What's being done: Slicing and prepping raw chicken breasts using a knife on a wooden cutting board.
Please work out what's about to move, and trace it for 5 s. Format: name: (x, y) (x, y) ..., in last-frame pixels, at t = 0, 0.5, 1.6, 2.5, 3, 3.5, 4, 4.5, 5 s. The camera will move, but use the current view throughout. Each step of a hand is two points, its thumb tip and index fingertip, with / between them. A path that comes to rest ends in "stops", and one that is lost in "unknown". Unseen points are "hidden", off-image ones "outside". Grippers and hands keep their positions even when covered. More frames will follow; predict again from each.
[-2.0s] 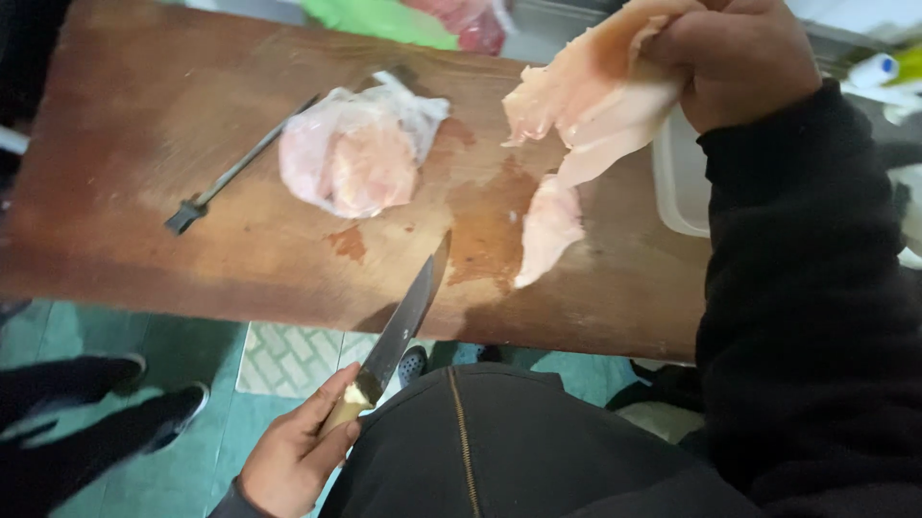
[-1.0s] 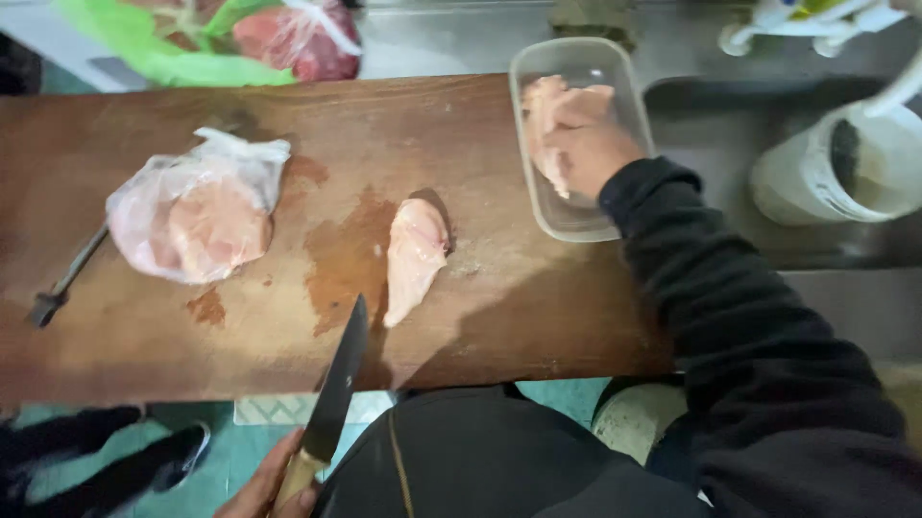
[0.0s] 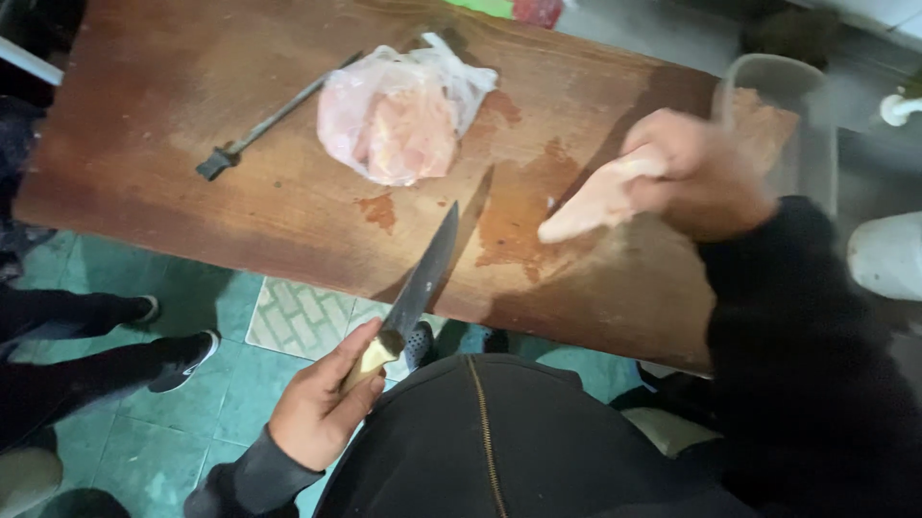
kitchen knife with pale handle: (408, 305) (395, 300) (466, 241) (498, 220) (501, 217) (491, 248) (479, 277) (416, 342) (460, 286)
slender chicken breast piece: (602, 197) (579, 184) (523, 214) (536, 205) (536, 211) (534, 218) (529, 219) (520, 222) (530, 221)
left hand: (377, 385)/(375, 324) (358, 378)/(359, 316) (432, 301)/(433, 245) (476, 270)/(473, 223) (479, 271)/(480, 226) (463, 291)/(476, 244) (447, 315)/(465, 264) (363, 387)/(398, 330) (427, 355)/(433, 291)
right hand: (629, 187)/(628, 167) (599, 181)/(611, 155) (535, 219)/(550, 178) (518, 221)/(553, 169) (519, 222)/(555, 171) (525, 218)/(558, 167) (524, 212)/(558, 166) (521, 219)/(528, 180) (541, 252)/(545, 219)

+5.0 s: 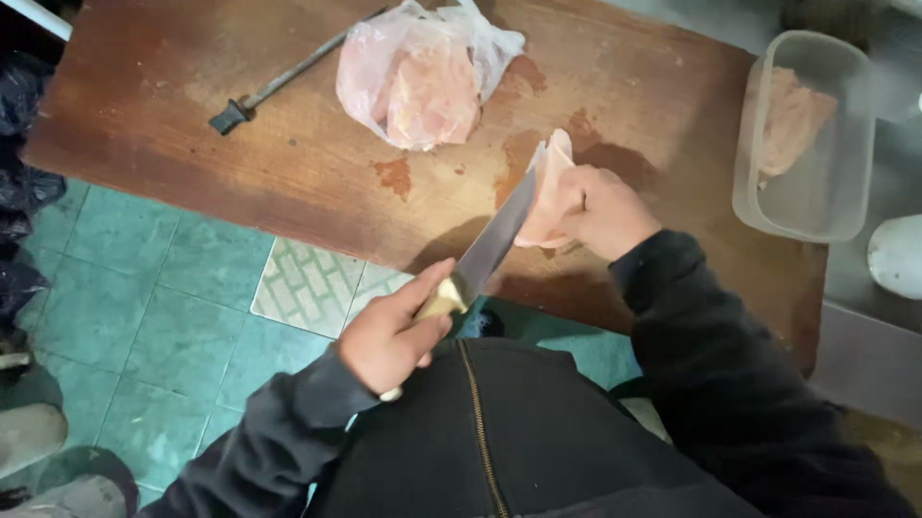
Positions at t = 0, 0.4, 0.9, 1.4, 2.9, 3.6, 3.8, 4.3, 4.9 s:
kitchen knife with pale handle: (480, 260) (532, 244) (535, 285) (526, 240) (528, 227) (394, 283) (423, 273) (460, 238) (446, 227)
slender chicken breast piece: (549, 194) (547, 198) (550, 196) (541, 206) (543, 207) (551, 227) (593, 184) (560, 166) (565, 156)
left hand: (447, 330)/(452, 266) (517, 301)/(510, 244) (506, 348)/(511, 281) (508, 303)/(502, 242) (506, 276)/(505, 214) (374, 363)/(364, 301) (391, 350)/(389, 288) (422, 318)/(421, 249) (424, 301)/(415, 236)
right hand: (560, 228)/(565, 193) (563, 227)/(581, 165) (572, 228)/(573, 172) (560, 175)/(563, 156) (567, 176)/(566, 150) (567, 194)/(566, 182) (622, 171)/(623, 159) (566, 220)/(573, 190) (528, 216)/(533, 167)

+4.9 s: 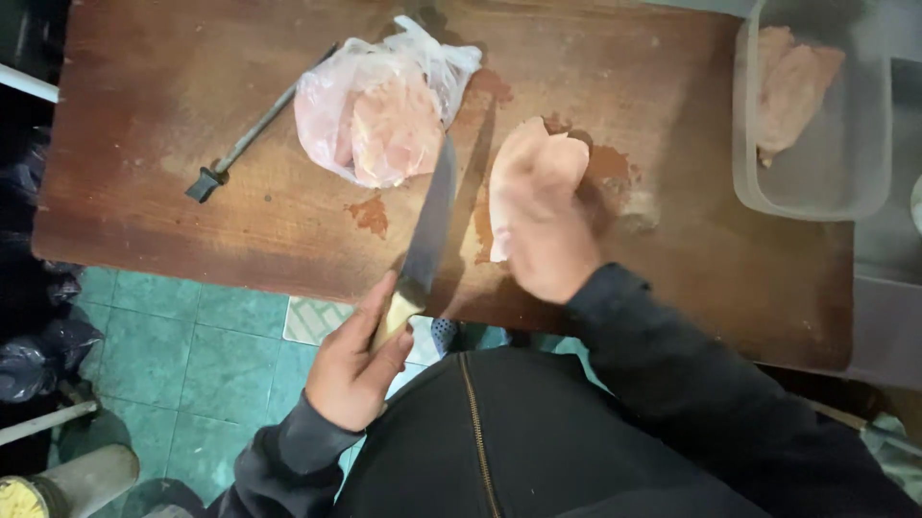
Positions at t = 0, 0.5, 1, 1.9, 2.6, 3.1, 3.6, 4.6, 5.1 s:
kitchen knife with pale handle: (421, 259) (512, 186) (498, 201) (492, 186) (506, 186) (459, 236) (420, 217) (519, 207) (468, 244)
slender chicken breast piece: (536, 170) (533, 195) (531, 198) (530, 205) (529, 199) (529, 185) (526, 195) (543, 196) (542, 189)
left hand: (407, 337)/(392, 272) (481, 238)/(482, 185) (466, 229)/(478, 185) (452, 222)/(465, 177) (469, 219)/(486, 177) (411, 265)/(436, 225) (381, 266)/(393, 215) (483, 255)/(500, 196) (425, 290)/(452, 233)
right hand: (507, 234)/(505, 185) (533, 173)/(578, 115) (536, 174)/(589, 116) (546, 172)/(598, 120) (541, 164)/(599, 114) (548, 161)/(596, 113) (562, 155)/(581, 148) (577, 176)/(590, 173) (584, 176)/(596, 161)

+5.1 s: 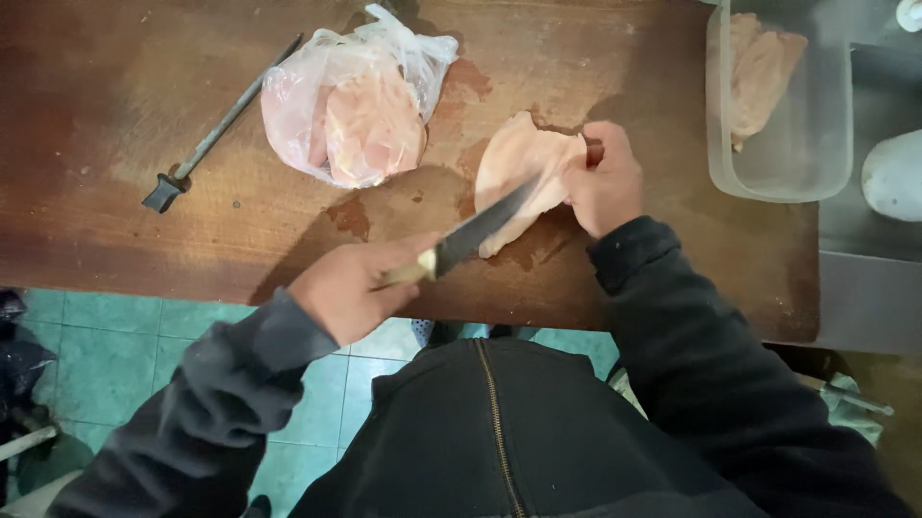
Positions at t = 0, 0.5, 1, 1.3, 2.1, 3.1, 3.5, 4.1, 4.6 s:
kitchen knife with pale handle: (464, 237) (505, 195) (489, 223) (456, 247) (532, 188) (480, 273) (382, 294) (317, 341) (343, 332)
slender chicken breast piece: (527, 176) (524, 178) (522, 181) (528, 186) (542, 184) (558, 197) (532, 215) (504, 225) (502, 224)
left hand: (423, 288)/(446, 227) (467, 251)/(486, 192) (442, 272)/(469, 215) (407, 308)/(436, 249) (493, 247)/(508, 192) (431, 334)/(452, 275) (368, 377)/(353, 308) (323, 427)/(292, 371) (343, 419)/(313, 360)
right hand: (569, 160)/(580, 144) (566, 166)/(583, 142) (566, 167)/(567, 153) (574, 183)/(566, 160) (574, 213)/(561, 195) (557, 233)/(552, 225) (501, 201)/(506, 110) (469, 195)/(471, 138) (491, 176)/(499, 158)

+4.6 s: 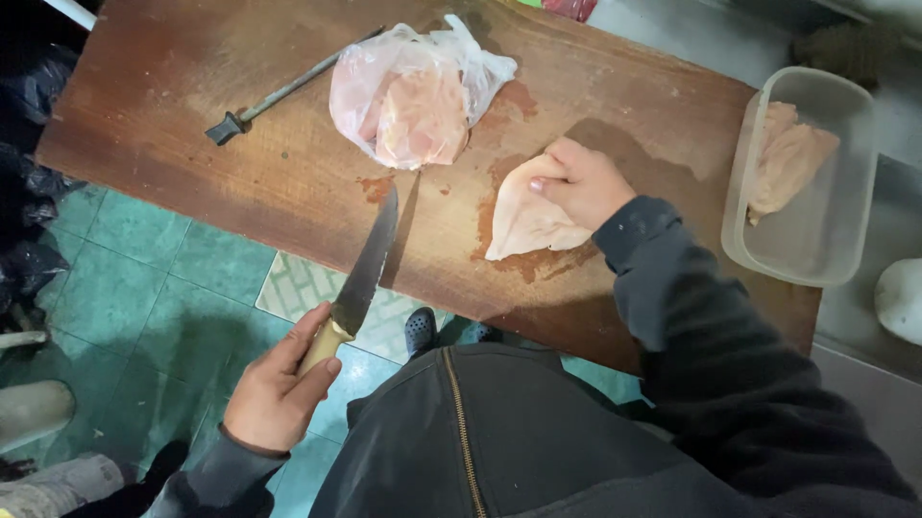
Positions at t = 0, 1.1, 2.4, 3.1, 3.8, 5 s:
kitchen knife with pale handle: (359, 288) (457, 302) (258, 191) (288, 181) (318, 194) (430, 258)
slender chicken breast piece: (536, 210) (813, 210) (785, 208) stops
thick chicken breast piece: (422, 118) (422, 118) (413, 131) (500, 111) (515, 138) (517, 178)
left hand: (335, 367)/(325, 306) (432, 367)/(430, 305) (263, 270)/(231, 221) (269, 257)/(256, 201) (290, 267)/(283, 207) (379, 292)/(417, 238)
right hand: (533, 186)/(544, 173) (815, 223)/(818, 209) (423, 126)/(410, 98) (517, 131)/(505, 104) (475, 172)/(476, 147) (532, 195)/(553, 137)

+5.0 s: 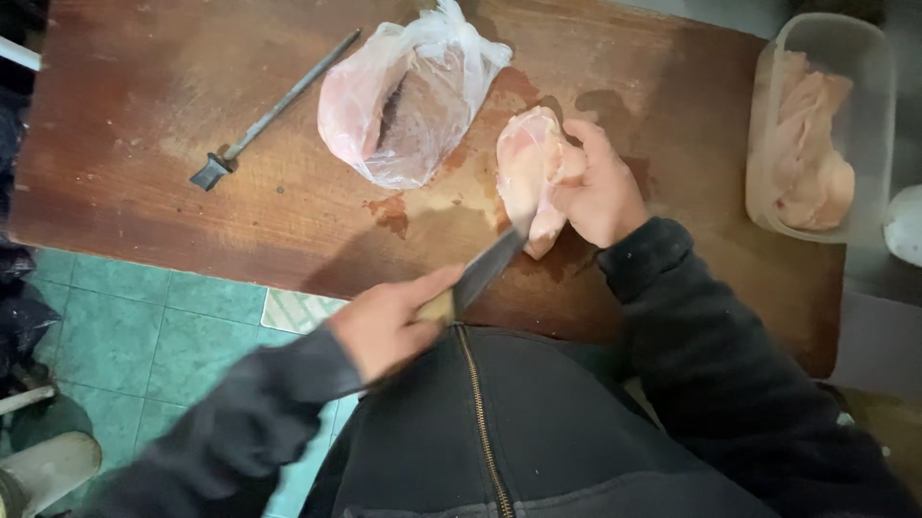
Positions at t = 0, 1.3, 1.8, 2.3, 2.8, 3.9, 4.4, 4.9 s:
kitchen knife with pale handle: (473, 278) (533, 160) (538, 210) (538, 222) (513, 253) (447, 258) (445, 215) (428, 216)
thick chicken breast piece: (536, 176) (542, 184) (539, 182) (535, 181) (541, 178) (554, 182) (539, 180) (539, 184)
left hand: (430, 322)/(454, 259) (519, 225)/(517, 165) (509, 279)/(509, 220) (517, 280)/(523, 221) (487, 316)/(493, 251) (446, 336)/(428, 269) (426, 283)/(417, 221) (403, 284)/(398, 218)
right hand: (554, 190)/(566, 128) (572, 169)/(577, 147) (571, 177)/(582, 143) (573, 178)/(583, 146) (579, 232)/(568, 220) (555, 278)/(560, 210) (534, 147)/(529, 125) (533, 113)/(531, 108)

